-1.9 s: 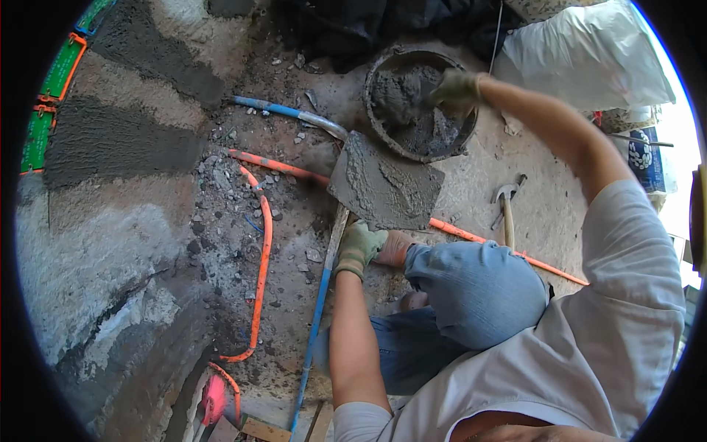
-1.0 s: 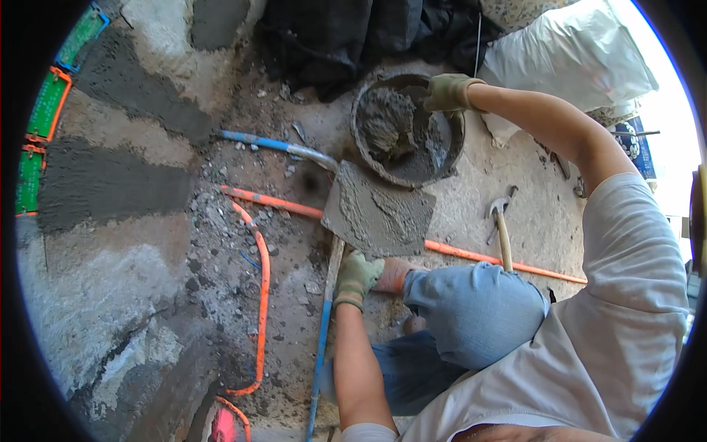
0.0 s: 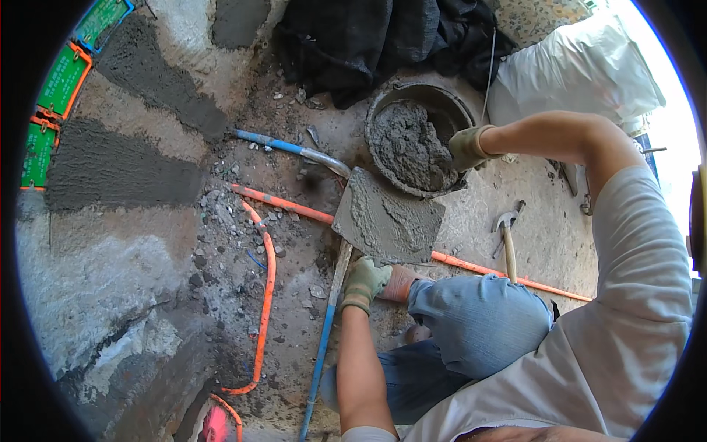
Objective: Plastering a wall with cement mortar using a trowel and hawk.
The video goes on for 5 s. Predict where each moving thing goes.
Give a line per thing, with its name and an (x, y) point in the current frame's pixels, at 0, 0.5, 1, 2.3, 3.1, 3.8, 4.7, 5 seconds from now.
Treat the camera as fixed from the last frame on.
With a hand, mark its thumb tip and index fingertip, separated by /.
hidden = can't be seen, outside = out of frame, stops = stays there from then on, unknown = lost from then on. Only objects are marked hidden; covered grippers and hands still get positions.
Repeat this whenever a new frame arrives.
steel trowel with wooden handle: (445, 166) (441, 132) (453, 147) (441, 167) (428, 131) (403, 149) (429, 158) (424, 163)
right hand: (461, 163)/(472, 165) (450, 127)/(457, 131) (470, 112)/(468, 109) (454, 170)/(462, 177) (460, 130)/(463, 127) (419, 151)/(418, 163) (451, 145)/(462, 146) (443, 154)/(455, 156)

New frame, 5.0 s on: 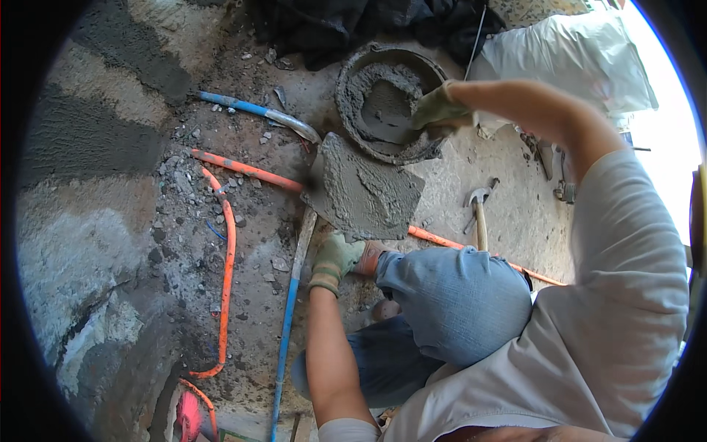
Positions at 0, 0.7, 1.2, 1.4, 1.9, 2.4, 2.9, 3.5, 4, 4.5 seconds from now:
square plastering hawk: (362, 190) (360, 192) (359, 194) (363, 191) (360, 190) (338, 192) (179, 291) outside hidden hidden
steel trowel with wooden handle: (398, 129) (389, 146) (394, 153) (432, 103) (381, 132) (350, 184) (149, 310) hidden outside hidden
left hand: (360, 246)/(344, 240) (353, 245)/(343, 239) (355, 245)/(343, 237) (359, 244)/(346, 240) (359, 243)/(343, 237) (347, 239)/(336, 231) (250, 300)/(248, 300) outside outside outside
right hand: (418, 122)/(431, 125) (404, 148)/(412, 157) (420, 191)/(425, 182) (424, 80)/(428, 75) (395, 147)/(403, 158) (397, 212)/(402, 200) (222, 325)/(228, 287) unknown

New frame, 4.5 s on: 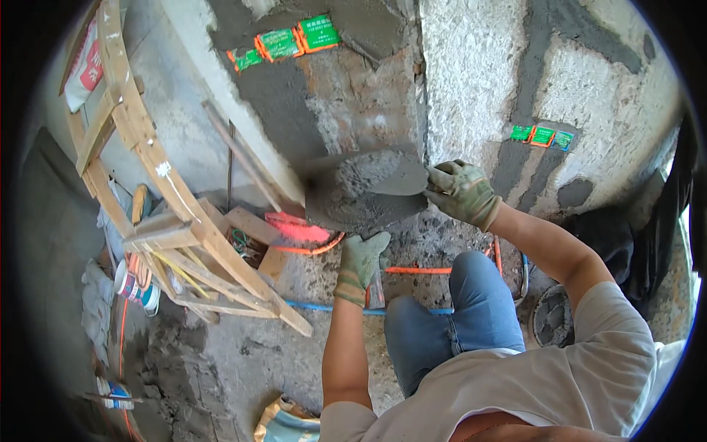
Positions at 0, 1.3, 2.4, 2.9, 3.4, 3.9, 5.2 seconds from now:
square plastering hawk: (366, 190) (385, 156) (390, 158) (387, 164) (387, 181) (379, 171) (378, 171)
steel trowel with wooden handle: (394, 180) (382, 52) (372, 28) (401, 118) (369, 126) (321, 76) (321, 71)
left hand: (388, 234)/(386, 239) (402, 197)/(399, 207) (405, 202)/(402, 210) (404, 206)/(402, 212) (399, 233)/(397, 230) (396, 212)/(395, 220) (396, 210)/(394, 219)
right hand: (428, 191)/(426, 170) (426, 70)/(421, 83) (414, 46)/(424, 43) (437, 149)/(446, 144) (417, 146)/(417, 123) (348, 87)/(355, 87) (349, 82)/(362, 92)

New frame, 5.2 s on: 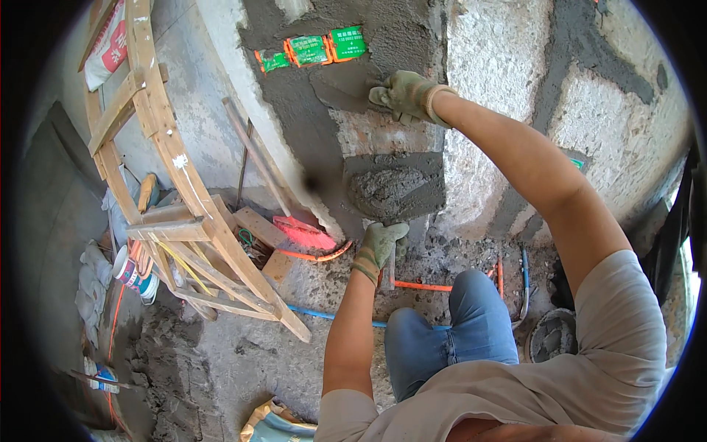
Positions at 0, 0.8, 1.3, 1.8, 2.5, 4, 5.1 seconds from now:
square plastering hawk: (393, 186) (393, 186) (398, 188) (404, 191) (399, 191) (409, 200) (416, 194)
steel trowel with wooden handle: (347, 82) (369, 81) (378, 80) (428, 199) (422, 177) (367, 126) (447, 145)
left hand: (407, 226)/(404, 234) (405, 227)/(403, 236) (409, 231)/(406, 239) (415, 233)/(414, 236) (421, 237)/(420, 240) (421, 238)/(419, 246) (429, 237)/(428, 241)
right hand: (373, 96)/(385, 107) (407, 100)/(395, 108) (413, 98)/(411, 101) (453, 204)/(462, 200) (457, 204)/(465, 193) (391, 142)/(402, 139) (482, 182)/(484, 171)

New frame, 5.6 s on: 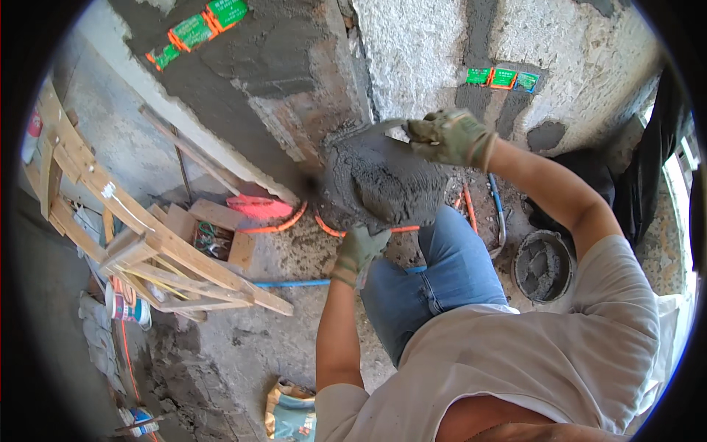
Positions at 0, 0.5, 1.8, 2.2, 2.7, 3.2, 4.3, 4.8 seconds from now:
square plastering hawk: (384, 182) (366, 177) (370, 162) (362, 131) (364, 130) (355, 134) (364, 149) (367, 140)
steel trowel with wooden handle: (368, 134) (358, 148) (308, 79) (326, 38) (317, 9) (331, 34) (331, 72) (316, 63)
left hand: (387, 228)/(381, 233) (399, 209)/(394, 216) (390, 207)/(389, 216) (385, 175)/(384, 181) (390, 172)/(391, 179) (381, 175)/(382, 183) (389, 191)/(386, 201) (390, 180)/(389, 186)
right hand: (418, 146)/(419, 135) (408, 168)/(409, 155) (383, 112)/(373, 102) (375, 57)/(370, 67) (360, 20)/(385, 28) (381, 68)/(386, 51) (366, 108)/(362, 99) (349, 71)/(352, 52)

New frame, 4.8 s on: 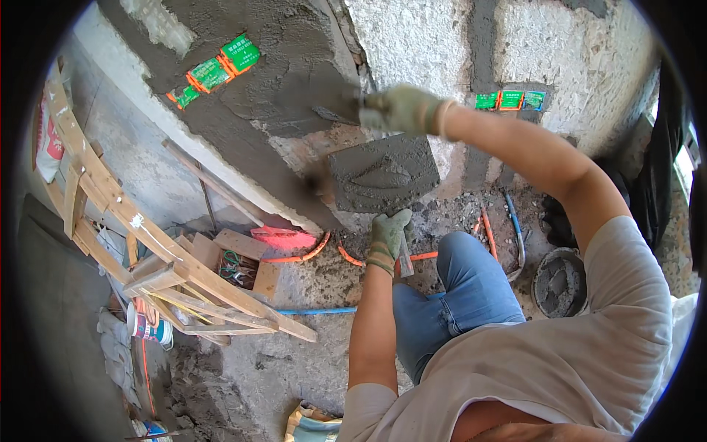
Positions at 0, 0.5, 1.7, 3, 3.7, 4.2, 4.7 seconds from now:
square plastering hawk: (383, 173) (384, 171) (401, 211) (384, 175) (390, 169) (371, 177) (384, 194)
steel trowel with wooden handle: (329, 104) (309, 47) (387, 180) (352, 84) (310, 31) (286, 18) (376, 164)
left hand: (408, 211)/(407, 218) (412, 208)/(412, 218) (412, 250)/(407, 254) (410, 217)/(408, 225) (416, 208)/(416, 217) (397, 215)/(397, 221) (407, 229)/(405, 237)
right hand: (361, 111)/(362, 90) (379, 57)/(382, 48) (429, 179)/(430, 166) (381, 106)/(376, 106) (353, 32)/(373, 27) (345, 39)/(362, 32) (422, 181)/(420, 160)

